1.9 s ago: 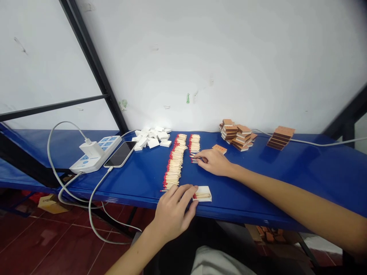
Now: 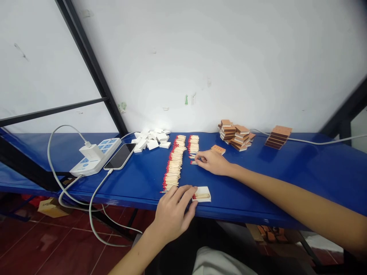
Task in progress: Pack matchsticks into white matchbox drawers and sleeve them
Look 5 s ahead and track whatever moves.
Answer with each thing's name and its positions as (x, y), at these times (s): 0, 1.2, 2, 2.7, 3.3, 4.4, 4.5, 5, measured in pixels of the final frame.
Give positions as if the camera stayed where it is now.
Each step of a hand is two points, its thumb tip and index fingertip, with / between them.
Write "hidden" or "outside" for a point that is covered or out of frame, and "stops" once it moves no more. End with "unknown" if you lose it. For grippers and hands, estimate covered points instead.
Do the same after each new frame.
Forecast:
right hand: (198, 161)/(196, 163) (199, 160)/(194, 161) (200, 160)/(195, 161) (199, 160)/(194, 159) (199, 159)/(193, 153) (196, 158)/(193, 158) (196, 159)/(193, 159) (194, 164)/(197, 165)

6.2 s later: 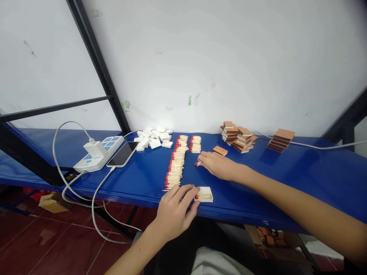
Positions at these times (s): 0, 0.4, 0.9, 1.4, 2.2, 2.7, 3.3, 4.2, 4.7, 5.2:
bunch of red-tipped matchsticks: (200, 163) (201, 164) (203, 167) (203, 169) (199, 189) (200, 191) stops
left hand: (196, 201)/(200, 191) (196, 201)/(200, 191) (195, 201)/(200, 191) (195, 200)/(199, 188) (195, 200)/(196, 185) (195, 200)/(193, 201) (196, 199)/(198, 190) (196, 199)/(195, 191) (197, 202)/(200, 193) (195, 200)/(198, 186)
right hand: (202, 163)/(203, 166) (208, 165)/(205, 165) (209, 167)/(206, 167) (207, 172)/(210, 176) (204, 190)/(205, 192) (204, 191)/(207, 193) (208, 190)/(212, 192) (206, 195)/(211, 192) (201, 197)/(209, 192) (202, 191)/(202, 188)

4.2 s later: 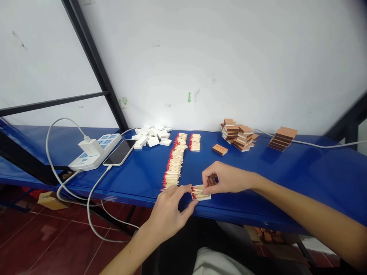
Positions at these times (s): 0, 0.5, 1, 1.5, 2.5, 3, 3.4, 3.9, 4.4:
white matchbox drawer: (201, 192) (202, 195) (201, 194) (201, 194) (201, 196) (201, 194) (201, 194) (203, 198) (204, 201)
bunch of red-tipped matchsticks: (200, 191) (200, 192) (201, 193) (200, 192) (200, 194) (200, 194) (201, 194) (204, 200) (204, 200)
left hand: (195, 200)/(194, 191) (195, 203)/(198, 193) (193, 201)/(197, 186) (192, 201)/(197, 197) (192, 201)/(198, 193) (192, 201)/(196, 191) (192, 201)/(197, 191) (195, 205)/(199, 195) (195, 207)/(199, 197)
right hand: (205, 196)/(210, 192) (199, 198)/(208, 193) (201, 192)/(200, 188) (202, 198)/(199, 189) (199, 194)/(201, 192) (200, 193)/(201, 192) (198, 187)/(201, 190) (199, 150)/(195, 143) (195, 154)/(194, 154)

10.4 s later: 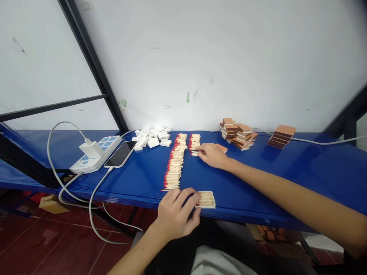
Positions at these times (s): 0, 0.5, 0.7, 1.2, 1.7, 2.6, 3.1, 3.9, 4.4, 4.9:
bunch of red-tipped matchsticks: (195, 154) (195, 154) (195, 154) (195, 156) (196, 157) (200, 162) (204, 168) (204, 183) (203, 194) (202, 196)
left hand: (196, 206)/(200, 197) (196, 206)/(200, 197) (196, 206)/(201, 197) (196, 206)/(200, 197) (196, 206)/(200, 197) (196, 207)/(200, 198) (195, 206)/(199, 198) (195, 200)/(197, 187) (196, 204)/(199, 193) (196, 203)/(200, 195)
right hand: (200, 151)/(194, 152) (200, 151)/(196, 155) (199, 152)/(195, 154) (198, 156)/(196, 157) (198, 156)/(196, 158) (204, 163)/(205, 164) (209, 169)/(212, 171) (208, 188)/(210, 189) (208, 197)/(207, 197) (206, 196)/(210, 196)

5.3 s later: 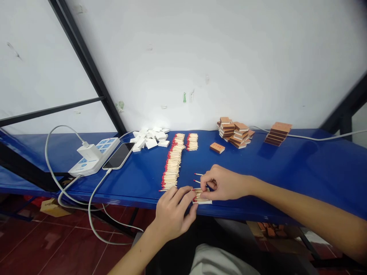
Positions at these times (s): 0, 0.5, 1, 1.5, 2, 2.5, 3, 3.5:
right hand: (202, 197)/(206, 196) (204, 192)/(211, 193) (203, 194)/(204, 192) (207, 194)/(207, 193) (202, 183)/(201, 182) (201, 175)/(204, 176) stops

